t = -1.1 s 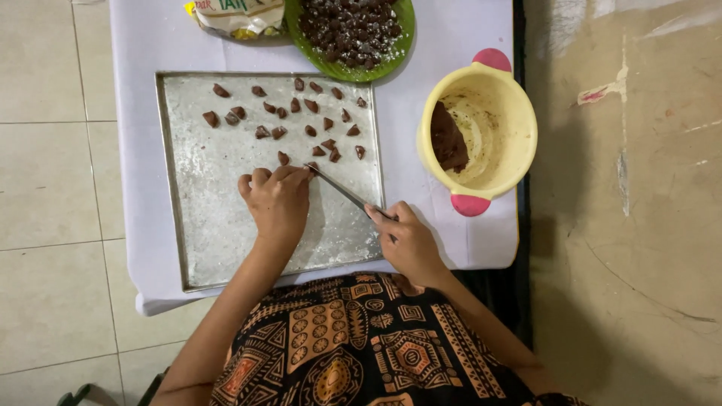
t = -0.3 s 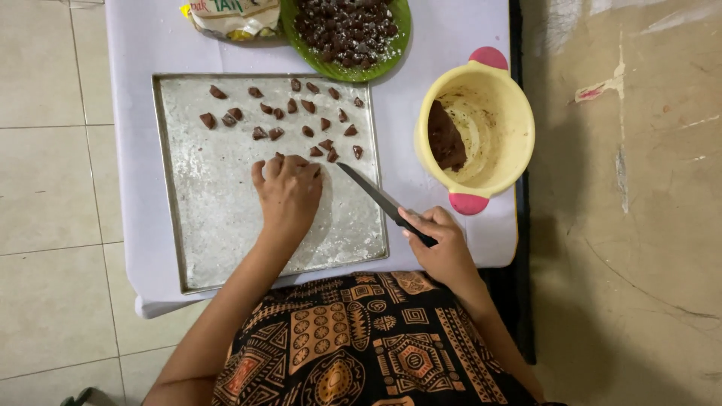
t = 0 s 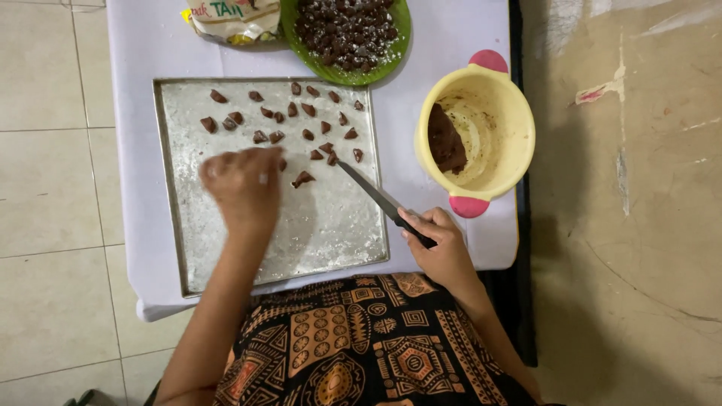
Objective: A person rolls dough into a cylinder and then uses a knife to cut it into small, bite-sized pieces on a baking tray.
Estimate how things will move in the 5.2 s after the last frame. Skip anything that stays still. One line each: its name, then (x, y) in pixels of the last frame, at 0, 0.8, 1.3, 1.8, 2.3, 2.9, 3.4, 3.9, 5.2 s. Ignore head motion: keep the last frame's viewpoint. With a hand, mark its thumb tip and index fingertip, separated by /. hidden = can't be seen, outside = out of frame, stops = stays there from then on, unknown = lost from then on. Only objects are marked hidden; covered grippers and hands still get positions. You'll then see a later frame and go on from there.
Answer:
black-handled kitchen knife: (387, 204) (361, 208) (374, 204) (354, 209) (345, 212) (363, 228) (388, 208) (385, 205) (407, 227)
left hand: (271, 157)/(276, 155) (299, 185)/(301, 181) (307, 180)/(299, 175) (299, 181)/(297, 184) (293, 182)/(295, 186) (292, 185)/(293, 182) (284, 198)/(277, 192) (291, 191)/(290, 184) (350, 227)/(360, 217)
right hand: (405, 233)/(402, 210) (381, 234)/(377, 213) (392, 231)/(390, 209) (375, 234)/(372, 215) (364, 236)/(358, 223) (386, 253)/(378, 234) (405, 234)/(400, 213) (414, 227)/(404, 211) (319, 216)/(304, 163)

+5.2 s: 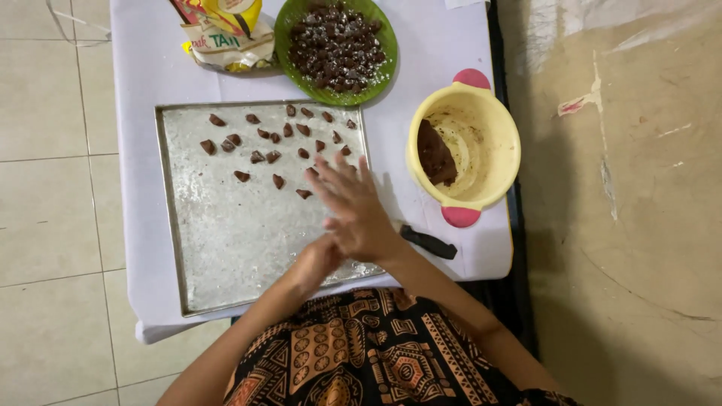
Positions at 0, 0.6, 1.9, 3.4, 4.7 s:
left hand: (349, 238)/(358, 229) (336, 238)/(359, 211) (310, 245)/(320, 247) (304, 195)/(325, 203) (335, 209)/(337, 215)
right hand: (319, 227)/(304, 178) (295, 296)/(261, 242) (295, 261)/(268, 235) (368, 269)/(366, 271) (362, 254)/(362, 247)

